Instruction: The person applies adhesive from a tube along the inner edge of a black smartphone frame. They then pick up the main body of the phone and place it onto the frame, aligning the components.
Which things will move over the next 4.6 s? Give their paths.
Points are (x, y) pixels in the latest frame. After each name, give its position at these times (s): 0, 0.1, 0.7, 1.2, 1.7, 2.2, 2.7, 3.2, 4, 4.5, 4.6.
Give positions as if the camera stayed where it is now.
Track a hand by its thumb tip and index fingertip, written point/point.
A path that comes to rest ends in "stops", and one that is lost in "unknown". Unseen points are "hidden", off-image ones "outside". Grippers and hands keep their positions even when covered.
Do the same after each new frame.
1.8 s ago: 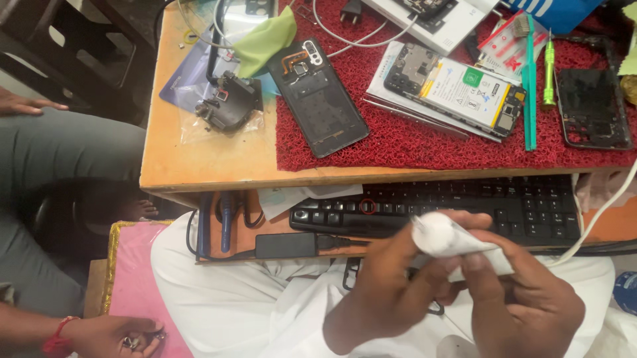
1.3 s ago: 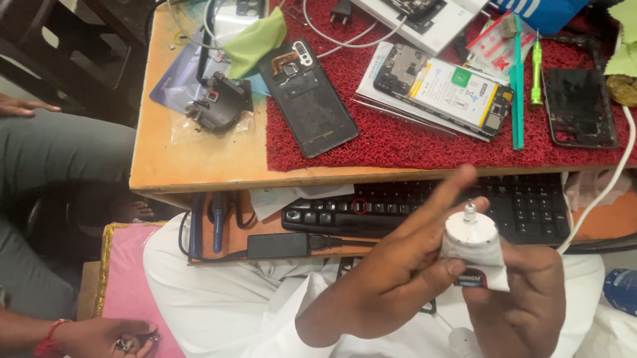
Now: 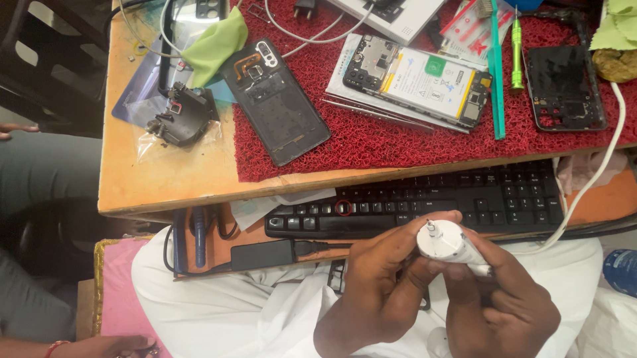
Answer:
white adhesive tube: (457, 250) (455, 249) (403, 184) (401, 184) (426, 225) (477, 247) (532, 233) (559, 243) (456, 226) (439, 243) (458, 232)
hollow black smartphone frame: (378, 284) (378, 284) (378, 284) (378, 284) (378, 284) (370, 286) (386, 277) (356, 296) (374, 308) stops
left hand: (439, 256)/(448, 214) (438, 253)/(447, 213) (391, 192)/(391, 165) (389, 196)/(390, 163) (399, 239)/(412, 197) (349, 298)/(346, 276) (416, 311)/(418, 255) (262, 259)/(335, 178) (281, 273)/(381, 201) (292, 269)/(388, 203) (294, 270)/(390, 204)
right hand: (450, 265)/(464, 234) (450, 262)/(462, 232) (403, 192)/(401, 173) (400, 196)/(400, 172) (429, 249)/(444, 210) (473, 261)/(484, 233) (541, 251)/(524, 211) (552, 244)/(546, 196) (461, 221)/(446, 191) (439, 241)/(439, 207) (466, 213)/(461, 190)

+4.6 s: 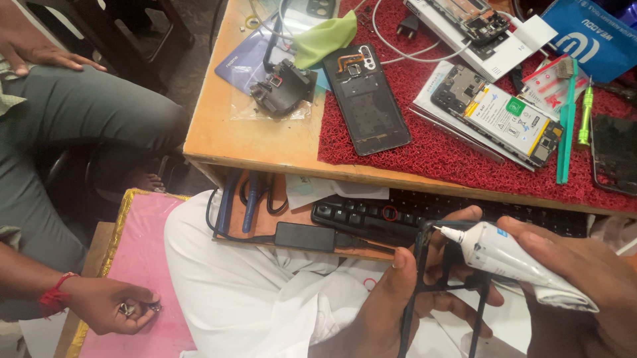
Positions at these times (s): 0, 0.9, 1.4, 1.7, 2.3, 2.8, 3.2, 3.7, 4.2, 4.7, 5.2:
white adhesive tube: (516, 262) (511, 251) (509, 239) (510, 226) (531, 267) (546, 275) (546, 279) (553, 282) (561, 285) (557, 282) (561, 221)
hollow black smartphone frame: (444, 308) (435, 300) (434, 296) (431, 297) (430, 306) (441, 310) (441, 309) (439, 311) (438, 308) (433, 306) (421, 286)
left hand: (395, 248)/(467, 217) (384, 236)/(459, 212) (395, 234)/(453, 213) (402, 233)/(454, 214) (410, 247)/(471, 227) (412, 239)/(480, 235) (411, 240)/(478, 234) (407, 237)/(477, 234) (402, 236)/(474, 230) (397, 236)/(468, 226) (384, 230)/(436, 202)
right hand: (529, 245)/(525, 224) (522, 288)/(502, 245) (513, 282)/(502, 240) (528, 263)/(521, 235) (525, 278)/(527, 246) (546, 282)/(546, 262) (547, 288)/(554, 268) (535, 301)/(550, 271) (552, 295)/(566, 271) (557, 298)/(574, 264) (600, 229)/(581, 219)

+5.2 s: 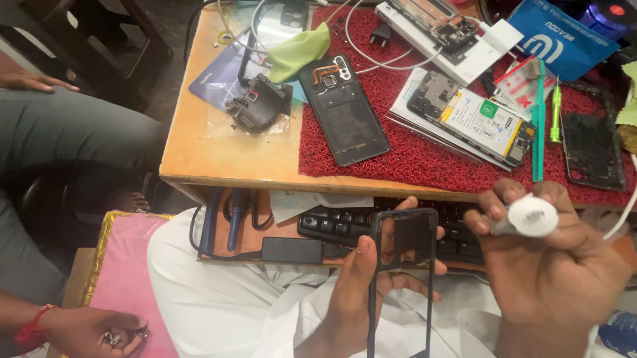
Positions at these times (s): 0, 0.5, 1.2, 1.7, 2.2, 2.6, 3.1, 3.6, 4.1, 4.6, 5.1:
white adhesive tube: (526, 217) (519, 211) (474, 214) (465, 218) (464, 220) (464, 219) (465, 222) (469, 222) (476, 224) (479, 225) (487, 224)
hollow black smartphone frame: (402, 288) (405, 288) (419, 296) (421, 297) (423, 299) (422, 297) (422, 297) (421, 295) (417, 294) stops
left hand: (360, 237)/(411, 205) (360, 227)/(417, 203) (373, 235)/(437, 217) (387, 238)/(449, 234) (385, 241)/(449, 238) (380, 235)/(447, 224) (379, 235)/(443, 219) (376, 233)/(440, 216) (373, 233)/(436, 215) stops
right hand: (560, 223)/(544, 214) (542, 157)/(532, 188) (488, 154)/(493, 199) (480, 155)/(483, 201) (474, 159)/(479, 201) (470, 161)/(479, 207) (472, 164)/(486, 213) (477, 165)/(494, 215) (484, 168)/(496, 214) (488, 170)/(502, 214) (495, 170)/(508, 217)

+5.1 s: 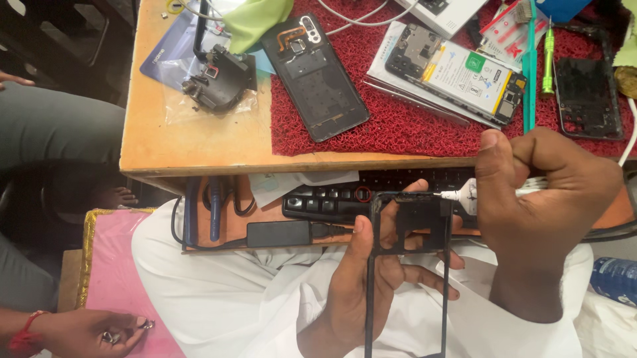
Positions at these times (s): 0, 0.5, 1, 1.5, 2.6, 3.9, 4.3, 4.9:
white adhesive tube: (483, 194) (492, 196) (501, 198) (503, 200) (504, 203) (500, 215) (500, 220) (495, 188)
hollow black smartphone frame: (408, 276) (409, 276) (409, 278) (409, 278) (409, 278) (407, 279) (405, 277) (399, 256)
left hand: (355, 214)/(424, 186) (355, 215)/(423, 185) (356, 216)/(423, 187) (355, 216)/(423, 188) (355, 216)/(423, 188) (347, 213)/(416, 182) (343, 214)/(414, 182) (313, 242)/(340, 165)
right hand: (490, 132)/(507, 184) (501, 133)/(517, 185) (512, 136)/(527, 188) (517, 138)/(531, 192) (514, 141)/(532, 197) (509, 151)/(523, 206) (505, 157)/(520, 212) (591, 121)/(506, 168)

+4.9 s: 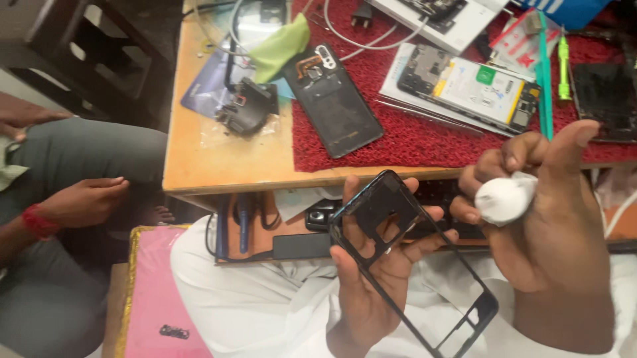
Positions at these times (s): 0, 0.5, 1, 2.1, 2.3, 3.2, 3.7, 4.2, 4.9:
white adhesive tube: (506, 198) (557, 203) (484, 212) (485, 227) (489, 228) (497, 225) (502, 224) (509, 224) (515, 226)
hollow black smartphone frame: (413, 265) (411, 211) (449, 246) (450, 270) (454, 272) stops
left hand: (330, 250)/(356, 179) (401, 256)/(331, 148) (428, 300)/(400, 181) (429, 323)/(409, 209) (427, 324)/(413, 207) (421, 314)/(410, 209) (418, 317)/(406, 208) (424, 304)/(405, 211) (419, 323)/(403, 214)
right hand: (593, 130)/(517, 178) (613, 128)/(552, 185) (547, 135)/(494, 187) (548, 146)/(500, 206) (552, 145)/(503, 208) (558, 145)/(510, 208) (565, 146)/(517, 211) (570, 150)/(524, 216) (571, 152)/(532, 211)

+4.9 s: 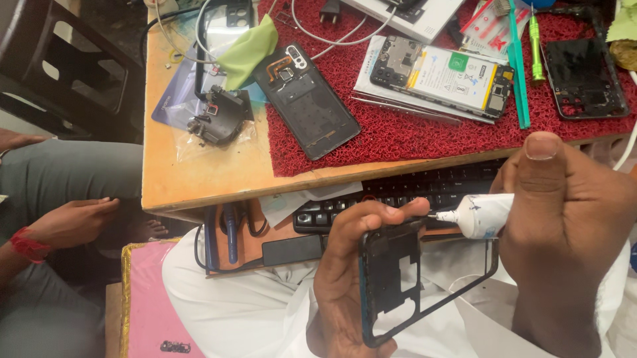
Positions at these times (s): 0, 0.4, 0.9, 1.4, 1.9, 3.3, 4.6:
white adhesive tube: (490, 215) (494, 212) (499, 212) (507, 210) (515, 208) (531, 203) (533, 214)
hollow black smartphone frame: (429, 270) (430, 270) (430, 275) (427, 275) (425, 275) (418, 273) (420, 279)
left hand: (391, 328)/(377, 213) (392, 331)/(373, 213) (393, 341)/(367, 214) (395, 345)/(360, 214) (387, 352)/(354, 219) (361, 282)/(341, 229) (358, 287)/(344, 237)
right hand: (537, 136)/(506, 197) (543, 135)/(509, 196) (549, 138)/(514, 193) (558, 135)/(522, 190) (569, 134)/(528, 191) (587, 133)/(547, 192) (594, 140)/(549, 199)

